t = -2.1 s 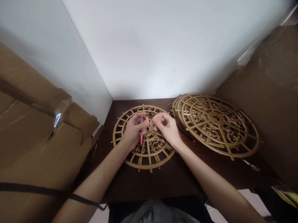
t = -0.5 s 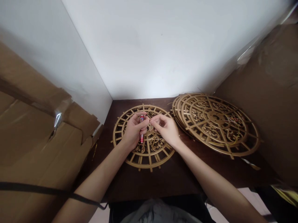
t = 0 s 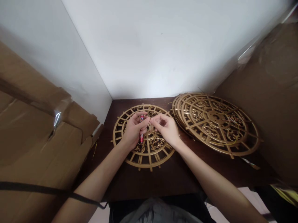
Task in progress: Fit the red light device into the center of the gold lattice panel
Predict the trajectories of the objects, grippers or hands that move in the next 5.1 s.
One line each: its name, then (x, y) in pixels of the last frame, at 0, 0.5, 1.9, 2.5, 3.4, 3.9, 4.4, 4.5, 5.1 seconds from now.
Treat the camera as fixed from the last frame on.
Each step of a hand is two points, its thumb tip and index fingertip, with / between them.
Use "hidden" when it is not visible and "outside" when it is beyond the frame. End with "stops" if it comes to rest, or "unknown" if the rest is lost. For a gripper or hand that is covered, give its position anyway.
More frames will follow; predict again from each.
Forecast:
left hand: (151, 121)/(147, 115) (151, 120)/(147, 114) (152, 120)/(152, 118) (148, 117)/(146, 116) (142, 113)/(138, 116) (142, 113)/(138, 116) (143, 114)/(140, 117) stops
right hand: (151, 121)/(152, 123) (151, 120)/(152, 122) (153, 119)/(152, 120) (153, 120)/(154, 116) (141, 144)/(144, 141) (142, 146)/(146, 141) (141, 146)/(137, 142) (141, 146)/(138, 143) (146, 146)/(141, 145)

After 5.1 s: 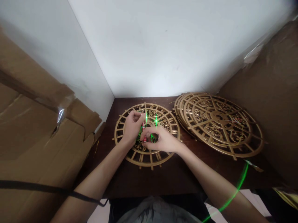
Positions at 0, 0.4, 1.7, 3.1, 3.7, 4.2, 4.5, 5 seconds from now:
red cylindrical battery: (144, 130) (144, 131) (144, 131) (145, 131) (144, 131) (140, 127) stops
left hand: (147, 114)/(143, 116) (148, 115)/(142, 116) (148, 115)/(142, 117) (148, 115)/(143, 117) (147, 114)/(142, 117) (141, 111)/(137, 114) stops
right hand: (147, 145)/(143, 143) (148, 145)/(143, 144) (147, 145)/(143, 144) (147, 145)/(142, 144) (146, 145)/(140, 143) (145, 139)/(143, 131) (147, 133)/(146, 126) (156, 129)/(153, 135)

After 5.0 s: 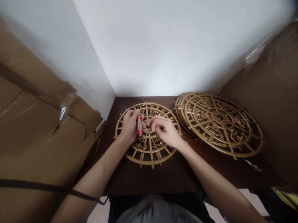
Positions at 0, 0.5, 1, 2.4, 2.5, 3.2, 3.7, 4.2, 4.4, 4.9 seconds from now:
red cylindrical battery: (139, 125) (139, 126) (141, 127) (141, 127) (141, 127) (141, 128) (139, 129) (145, 131) (148, 138) (146, 130)
left hand: (142, 109)/(138, 114) (142, 110)/(139, 113) (143, 110)/(139, 114) (144, 111)/(140, 114) (144, 111)/(140, 114) (144, 111)/(141, 114) (141, 109)/(139, 111) (149, 112)/(152, 116) (157, 123)/(160, 129) (157, 119)/(155, 117)
right hand: (157, 128)/(154, 134) (159, 130)/(146, 135) (155, 128)/(147, 128) (146, 135)/(149, 135) (147, 134)/(149, 135) (151, 124)/(152, 130) (156, 119)/(155, 122) (161, 113)/(160, 113) (162, 112)/(161, 113) (156, 119)/(157, 120)

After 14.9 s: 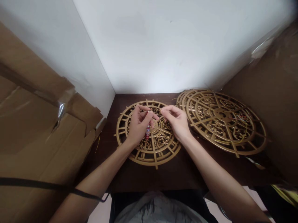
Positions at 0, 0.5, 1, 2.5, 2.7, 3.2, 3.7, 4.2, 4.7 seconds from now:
red cylindrical battery: (148, 129) (144, 125) (143, 122) (144, 125) (144, 125) (144, 126) stops
left hand: (154, 112)/(148, 112) (145, 107)/(141, 110) (138, 107)/(136, 111) (148, 108)/(143, 112) (148, 109)/(144, 112) (148, 110)/(144, 113) (149, 111)/(145, 114) stops
right hand: (161, 111)/(161, 112) (151, 125)/(151, 126) (150, 131)/(152, 133) (147, 138)/(140, 138) stops

